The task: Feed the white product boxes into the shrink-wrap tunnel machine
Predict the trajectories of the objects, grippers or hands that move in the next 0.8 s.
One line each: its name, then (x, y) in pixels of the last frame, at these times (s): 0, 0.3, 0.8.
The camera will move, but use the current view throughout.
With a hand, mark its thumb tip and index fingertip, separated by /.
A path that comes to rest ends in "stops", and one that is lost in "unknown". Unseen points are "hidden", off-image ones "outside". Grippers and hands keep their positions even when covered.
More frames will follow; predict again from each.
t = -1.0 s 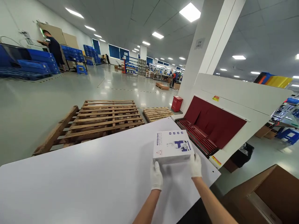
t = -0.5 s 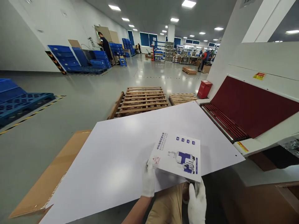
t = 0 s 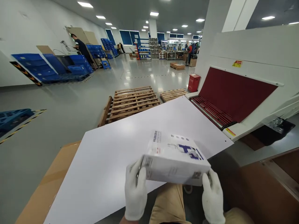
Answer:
white product box with purple print: (176, 159) (165, 147) (163, 148)
left hand: (142, 166)/(143, 156) (138, 142)/(141, 139) (152, 154)/(156, 148)
right hand: (203, 171)/(202, 168) (185, 141)/(186, 141) (184, 141)/(187, 140)

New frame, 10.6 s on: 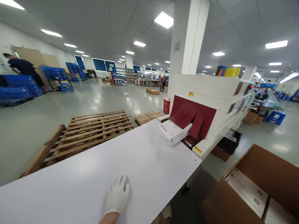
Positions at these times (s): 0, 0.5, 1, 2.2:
white product box with purple print: (174, 132) (167, 136) (161, 144) (156, 170)
left hand: (125, 184)/(124, 178) (158, 156)/(153, 150) (147, 163)/(147, 158) (125, 166)/(121, 170)

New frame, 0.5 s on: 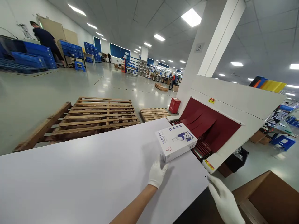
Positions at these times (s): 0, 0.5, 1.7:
white product box with purple print: (176, 141) (169, 148) (163, 181)
left hand: (166, 164)/(160, 154) (153, 169)/(153, 162) (135, 175)/(129, 177)
right hand: (210, 184)/(207, 176) (186, 154)/(188, 152) (184, 174)/(184, 162)

